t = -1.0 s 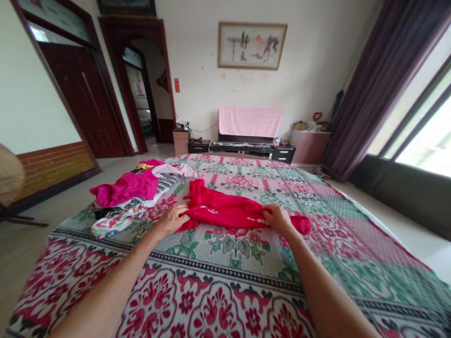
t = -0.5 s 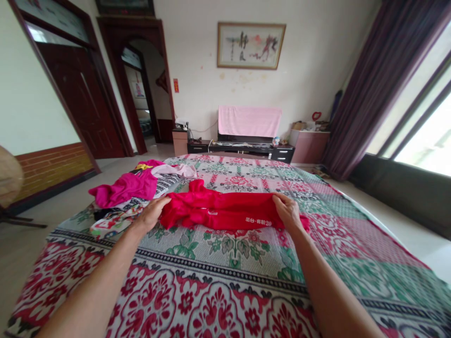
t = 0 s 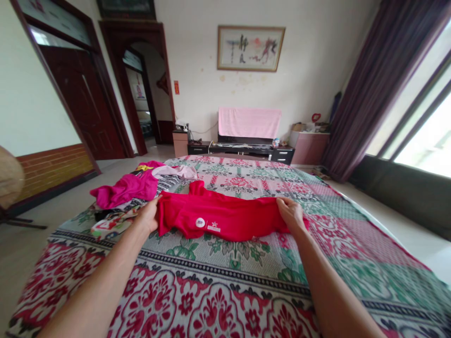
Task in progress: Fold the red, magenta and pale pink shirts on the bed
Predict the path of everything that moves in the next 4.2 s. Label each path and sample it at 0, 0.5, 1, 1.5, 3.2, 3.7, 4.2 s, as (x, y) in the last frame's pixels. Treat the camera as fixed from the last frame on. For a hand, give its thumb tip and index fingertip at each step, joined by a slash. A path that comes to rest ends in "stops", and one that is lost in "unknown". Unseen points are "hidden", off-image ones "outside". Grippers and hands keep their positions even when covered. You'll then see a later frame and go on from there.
red printed T-shirt: (225, 216) (224, 214) (232, 210) (234, 216) (237, 214) (241, 213) (240, 203)
left hand: (166, 196)/(171, 194) (181, 198)/(185, 198) (215, 234)/(219, 233) (193, 218)/(201, 208) (188, 202)/(189, 195) (192, 208)/(199, 208) (188, 164)/(190, 166)
right hand: (279, 199)/(274, 200) (265, 201)/(262, 195) (217, 219)/(215, 214) (258, 205)/(251, 206) unknown

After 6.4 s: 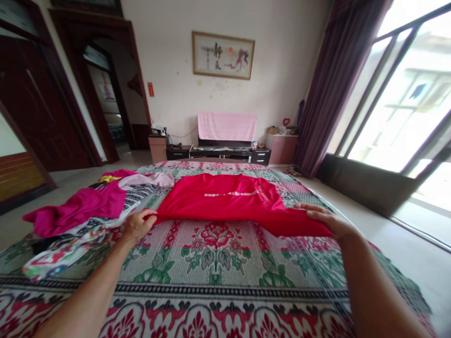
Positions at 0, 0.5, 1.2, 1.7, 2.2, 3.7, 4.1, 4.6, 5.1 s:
red printed T-shirt: (224, 200) (224, 202) (220, 201) (221, 205) (221, 201) (215, 182) (214, 183) (213, 191) (214, 196)
left hand: (154, 217)/(157, 215) (154, 218)/(158, 216) (152, 218)/(158, 216) (155, 218)/(160, 216) (160, 220)/(167, 216) unknown
right hand: (302, 215)/(292, 212) (289, 237)/(291, 237) (273, 212)/(271, 217) (275, 244)/(273, 233) (278, 224)/(275, 224) (258, 195)/(255, 192) (266, 194)/(263, 192) (273, 208)/(268, 207) (280, 215)/(277, 217)

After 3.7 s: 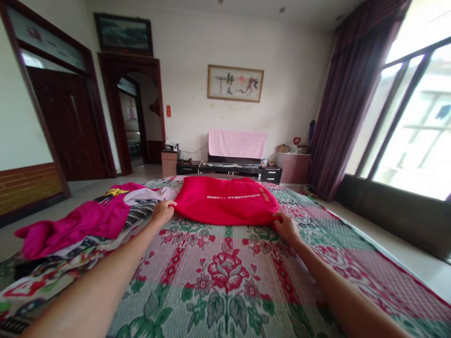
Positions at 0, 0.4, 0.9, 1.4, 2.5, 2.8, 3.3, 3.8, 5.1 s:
red printed T-shirt: (225, 201) (225, 202) (223, 211) (225, 218) (227, 227) (228, 229) (227, 226) (227, 227) (226, 222)
right hand: (276, 219)/(272, 215) (286, 220)/(282, 216) (297, 238)/(290, 236) (309, 250)/(304, 252) (302, 240)/(301, 245) (318, 239)/(316, 245) (307, 237)/(303, 233) (293, 259)/(288, 251) (299, 260)/(288, 252)

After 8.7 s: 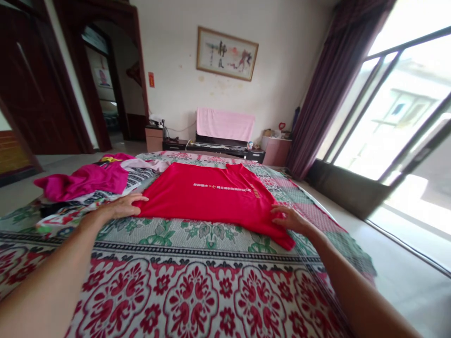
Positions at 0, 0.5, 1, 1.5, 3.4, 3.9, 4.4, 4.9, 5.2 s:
red printed T-shirt: (210, 194) (211, 195) (212, 187) (211, 185) (209, 195) stops
left hand: (136, 210)/(146, 201) (140, 212)/(141, 213) (145, 193)/(144, 192) (156, 179)/(147, 177) unknown
right hand: (273, 220)/(270, 215) (279, 243)/(268, 233) (276, 198)/(271, 200) (263, 190)/(267, 186) (276, 203)/(278, 205) (254, 196)/(252, 198) (250, 185)/(247, 181) (243, 189)/(242, 192) (249, 185)/(247, 183)

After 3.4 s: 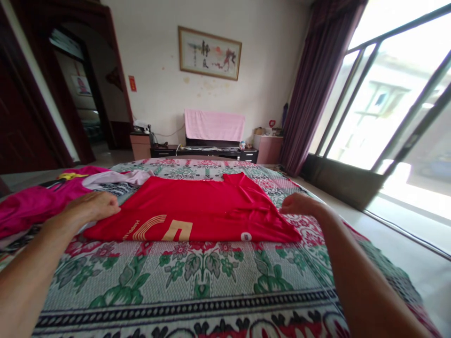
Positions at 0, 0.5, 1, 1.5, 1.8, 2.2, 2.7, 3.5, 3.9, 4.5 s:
right hand: (280, 212)/(283, 214) (252, 204)/(250, 206) (247, 192)/(243, 187) (239, 197)/(238, 201) (245, 192)/(242, 189) (239, 204)/(238, 201) (275, 197)/(275, 204) unknown

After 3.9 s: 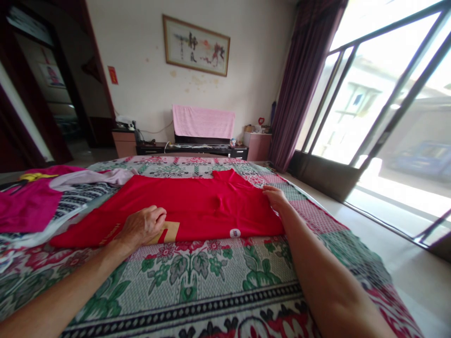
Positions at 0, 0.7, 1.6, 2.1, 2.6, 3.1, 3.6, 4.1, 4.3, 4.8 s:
red printed T-shirt: (185, 207) (186, 207) (184, 209) (184, 209) (183, 208) (183, 206) (180, 212) (175, 228) stops
left hand: (163, 215)/(163, 218) (163, 215)/(163, 217) (138, 211)/(138, 212) (136, 207)/(137, 206) (77, 249)/(102, 236) (87, 233)/(102, 229) (64, 243)/(75, 246) (65, 254)/(41, 266) (79, 250)/(68, 255) (99, 208)/(99, 202)
right hand: (262, 193)/(261, 187) (245, 192)/(242, 189) (226, 204)/(227, 196) (236, 204)/(234, 205) (248, 243)/(240, 230) (261, 224)/(253, 226) (277, 230)/(272, 237) (275, 241)/(272, 245) (251, 242)/(244, 243) (242, 194)/(240, 191)

